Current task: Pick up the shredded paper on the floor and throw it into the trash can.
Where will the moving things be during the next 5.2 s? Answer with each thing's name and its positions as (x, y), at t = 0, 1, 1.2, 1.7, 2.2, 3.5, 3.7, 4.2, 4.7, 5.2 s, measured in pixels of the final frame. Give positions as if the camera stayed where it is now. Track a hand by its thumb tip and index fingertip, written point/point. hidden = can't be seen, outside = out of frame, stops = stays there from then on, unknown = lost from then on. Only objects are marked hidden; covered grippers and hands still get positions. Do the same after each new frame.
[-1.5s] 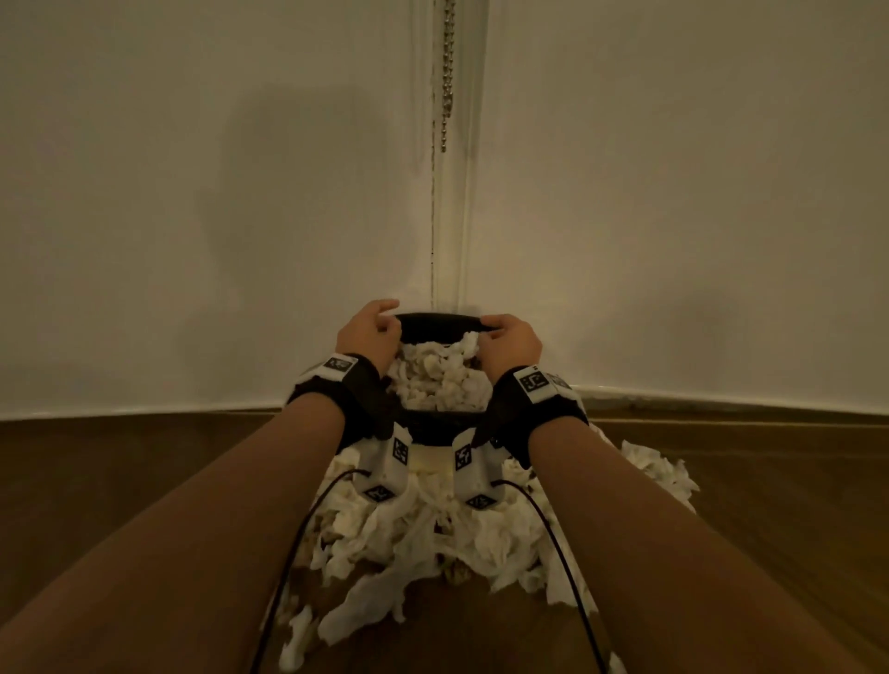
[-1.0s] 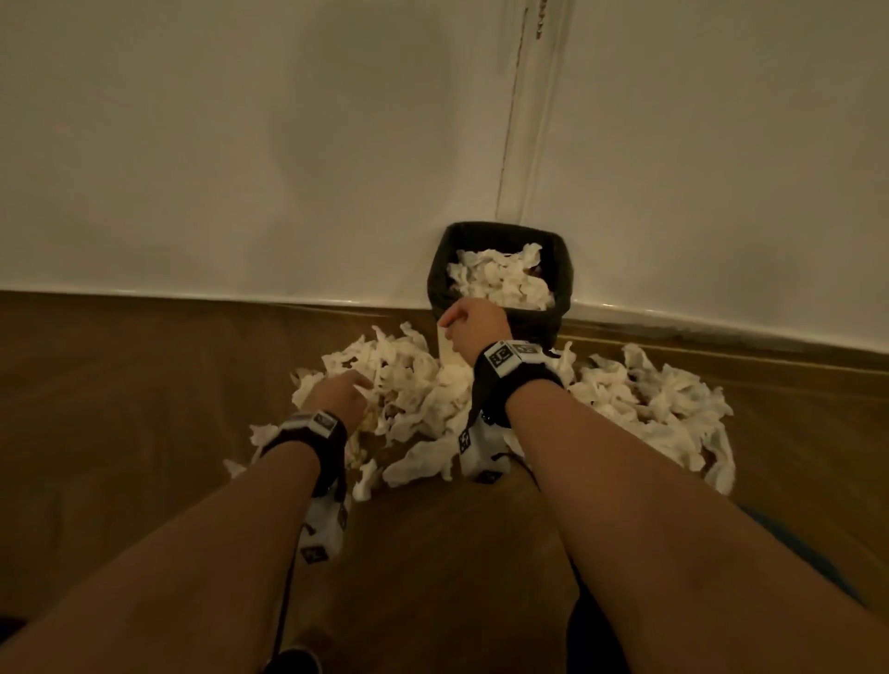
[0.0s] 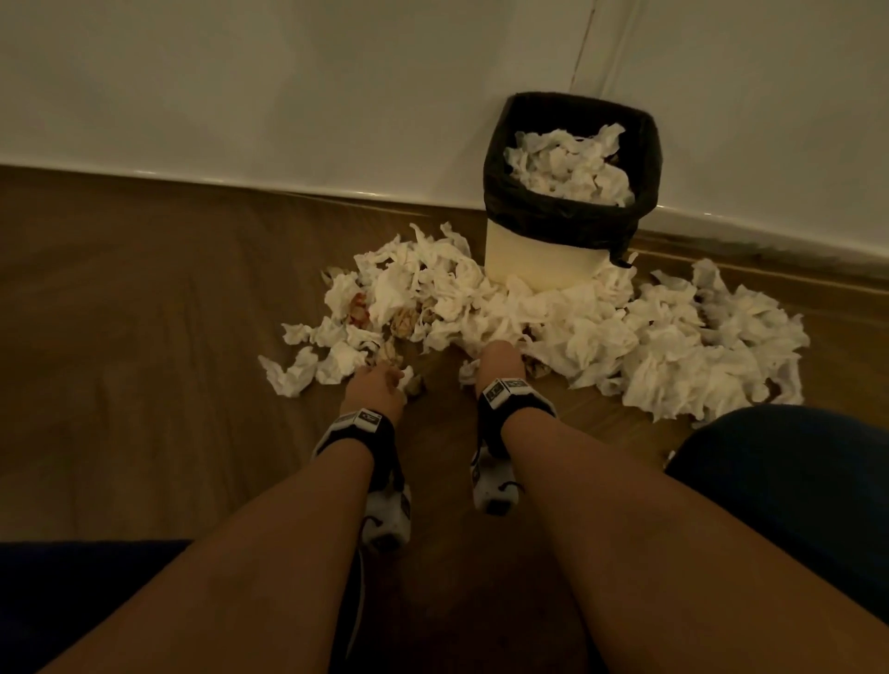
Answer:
brown and white paper wad: (399, 372) (397, 368) (404, 373) (425, 383) (411, 328) hidden hidden hidden hidden hidden
left hand: (386, 387)/(395, 375) (400, 382)/(403, 370) (420, 389)/(410, 369) (419, 388)/(419, 387) (431, 344)/(429, 320) outside/(678, 77) outside/(659, 86) (550, 153)/(560, 134) (593, 125)/(537, 92) (494, 248)/(502, 228)
right hand: (482, 361)/(485, 360) (530, 310)/(505, 322) (516, 325)/(501, 329) (514, 331)/(507, 344) (534, 317)/(534, 338) (809, 124)/(755, 113) (757, 165)/(727, 135) (633, 168)/(631, 161) (615, 178)/(607, 162) (568, 238)/(567, 216)

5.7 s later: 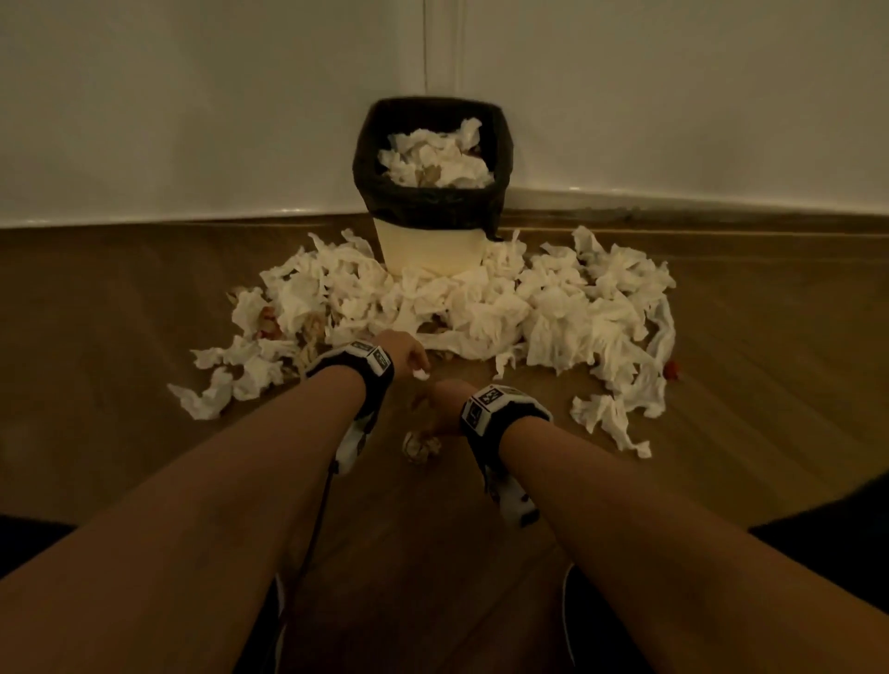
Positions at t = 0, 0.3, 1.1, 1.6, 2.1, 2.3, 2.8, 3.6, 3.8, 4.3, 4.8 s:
crumpled brown paper ball: (420, 446) (415, 449) (474, 341) (500, 174) (458, 103) (432, 148) stops
small white paper scrap: (421, 374) (424, 374) (431, 332) (416, 223) (399, 98) hidden hidden hidden hidden hidden hidden
crumpled white tissue: (203, 397) (203, 397) (203, 397) hidden hidden hidden hidden (227, 389) (230, 385) (235, 377) (239, 368)
left hand: (412, 365)/(424, 368) (420, 376)/(431, 371) (432, 334)/(428, 330) (420, 166)/(421, 163) (394, 92)/(405, 86) (393, 106)/(398, 78) (241, 271)/(246, 258) (236, 406)/(225, 392) (230, 390)/(223, 389) (209, 398)/(200, 407) (207, 416)/(204, 392)
right hand: (414, 433)/(413, 407) (414, 466)/(396, 431) (463, 351)/(458, 333) (490, 176)/(503, 152) (444, 92)/(445, 82) (440, 111)/(454, 81) (359, 223)/(361, 214) (285, 353)/(292, 363) (296, 354)/(297, 359) (251, 431)/(244, 409) (284, 388)/(282, 389)

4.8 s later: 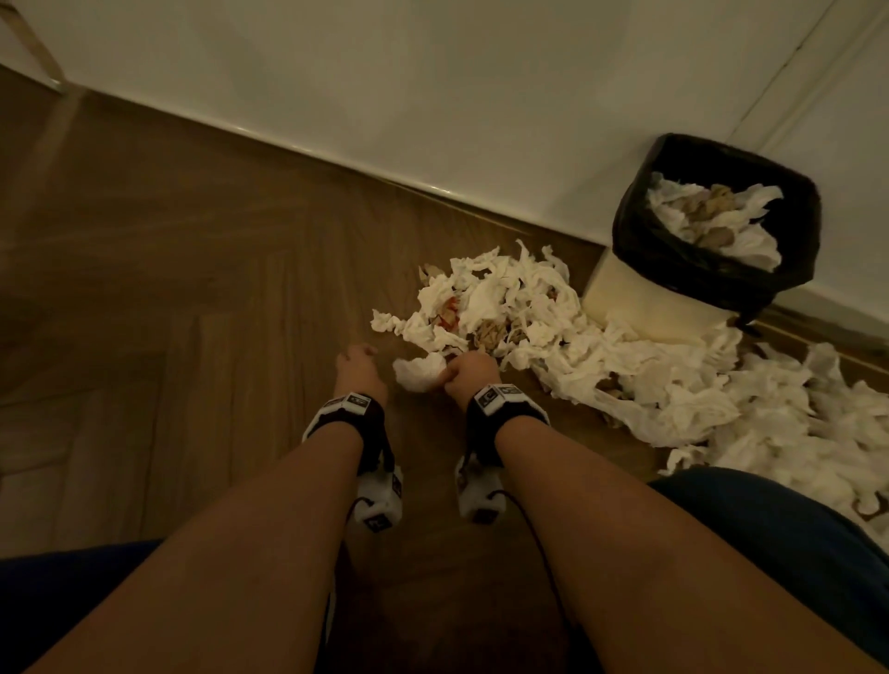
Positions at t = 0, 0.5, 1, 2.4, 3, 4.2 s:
crumpled white tissue: (422, 351) (437, 348) (693, 231) hidden hidden hidden
bunch of white and brown shredded paper: (424, 371) (510, 322) (756, 213) (686, 180) stops
left hand: (368, 378)/(371, 353) (416, 353)/(419, 330) (610, 241)/(645, 213) (478, 255)/(496, 249) (433, 368)/(415, 311) (400, 368)/(397, 342)
right hand: (445, 383)/(440, 382) (543, 319)/(523, 300) (778, 209)/(779, 198) (612, 212)/(587, 225) (471, 372)/(462, 343) (474, 334)/(479, 346)

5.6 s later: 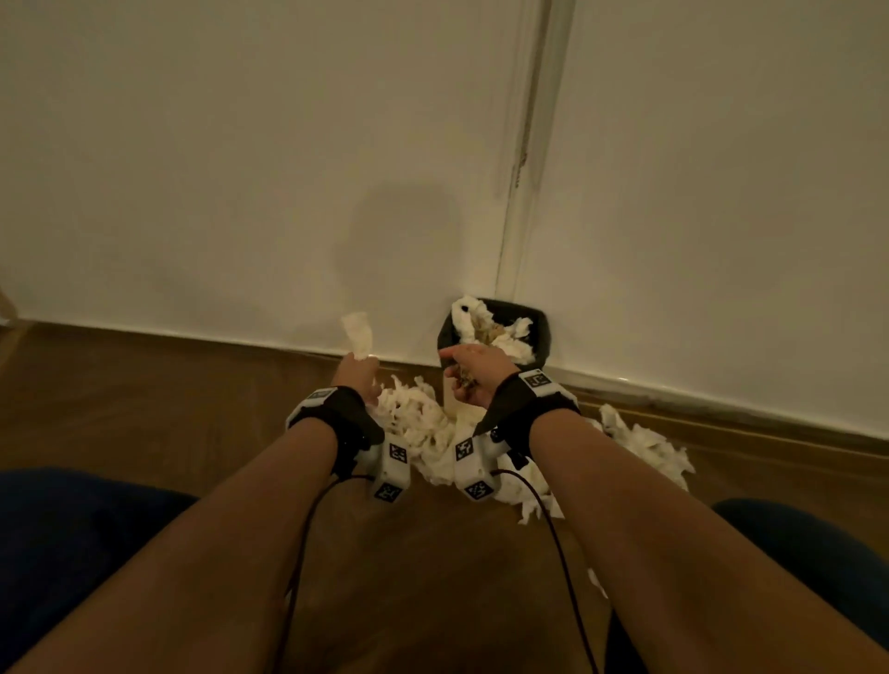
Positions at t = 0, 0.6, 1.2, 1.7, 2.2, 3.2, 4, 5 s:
torn white tissue piece: (358, 335) (459, 274) (469, 266) (477, 261) (488, 279) (495, 313) stops
small brown paper wad: (461, 375) (568, 323) (568, 291) (569, 267) (538, 312) hidden hidden hidden
handful of white shredded paper: hidden hidden hidden hidden hidden hidden (476, 432) (505, 440)
left hand: (375, 364)/(371, 357) (452, 279)/(443, 281) (509, 251)/(489, 224) (488, 265)/(498, 271) (495, 291)/(485, 272) (420, 307)/(429, 306) (396, 431)/(406, 434) (410, 448)/(418, 427)
right hand: (451, 354)/(440, 358) (564, 316)/(565, 291) (591, 285)/(581, 287) (570, 249)/(587, 253) (530, 306)/(535, 303) (488, 302)/(492, 319) (477, 416)/(480, 422) (510, 415)/(505, 433)

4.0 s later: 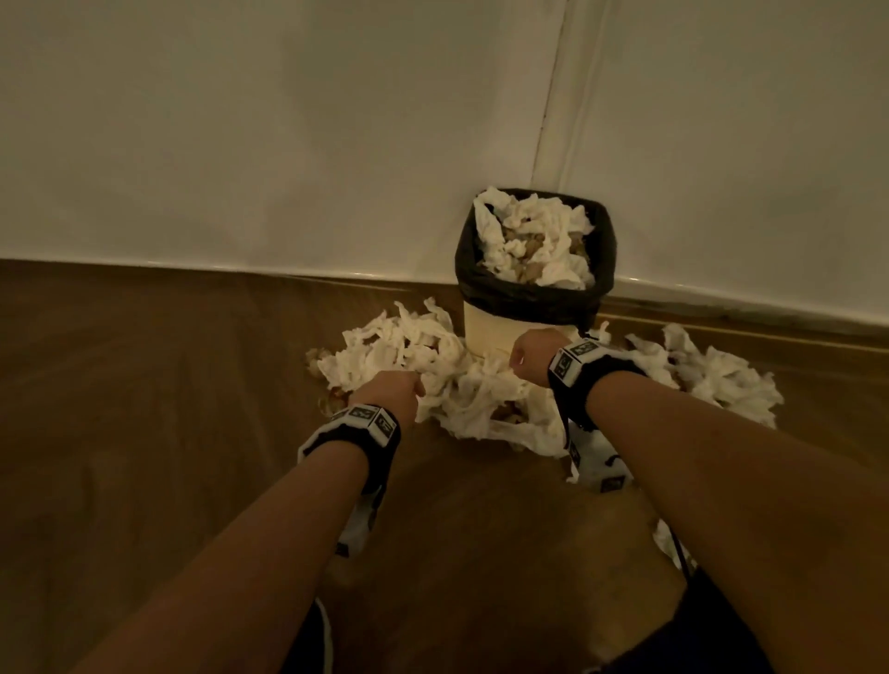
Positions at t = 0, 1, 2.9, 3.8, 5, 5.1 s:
white tissue wad: (417, 368) (418, 366) (478, 289) (509, 239) (482, 233) (480, 234)
handful of white shredded paper: (511, 381) (547, 386) (612, 244) hidden hidden (562, 242)
left hand: (406, 389)/(420, 389) (426, 404)/(434, 374) (460, 279)/(494, 261) (500, 167)/(531, 249) (493, 250)/(491, 216) (487, 250)/(489, 211)
right hand: (513, 362)/(515, 366) (555, 355)/(545, 374) (666, 260)/(649, 225) outside unknown

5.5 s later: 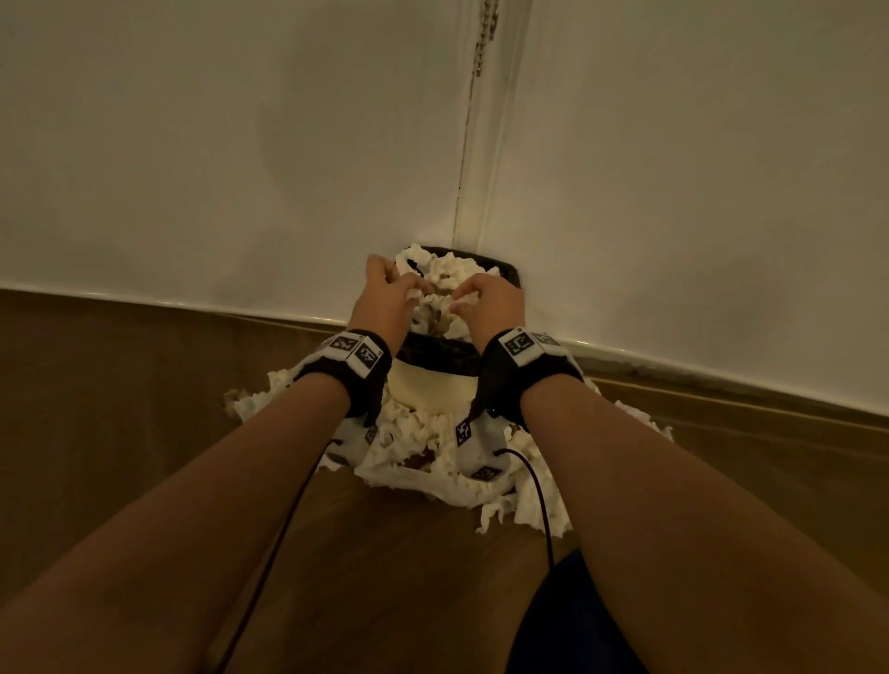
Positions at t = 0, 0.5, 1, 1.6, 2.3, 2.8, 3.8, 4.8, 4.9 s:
white tissue wad: (418, 295) (435, 306) (435, 306) (435, 306) (435, 306) (435, 306) (435, 306) hidden hidden
long white tissue with brown scrap: (424, 482) (424, 482) (424, 482) (424, 482) (451, 496) (457, 494) (428, 447) (463, 277) (459, 275)
left hand: (410, 296)/(423, 288) (413, 333)/(424, 303) (422, 379)/(429, 379) (449, 492)/(422, 461) (435, 492)/(417, 483) (442, 491)/(430, 491) (403, 427)/(412, 424) (441, 277)/(441, 260) (442, 290)/(441, 271)
right hand: (457, 298)/(455, 293) (433, 326)/(440, 317) (472, 304)/(477, 323) (485, 496)/(502, 480) (494, 502)/(499, 500) (483, 514)/(483, 515) (481, 437)/(473, 419) (509, 310)/(507, 296) (508, 313)/(503, 301)

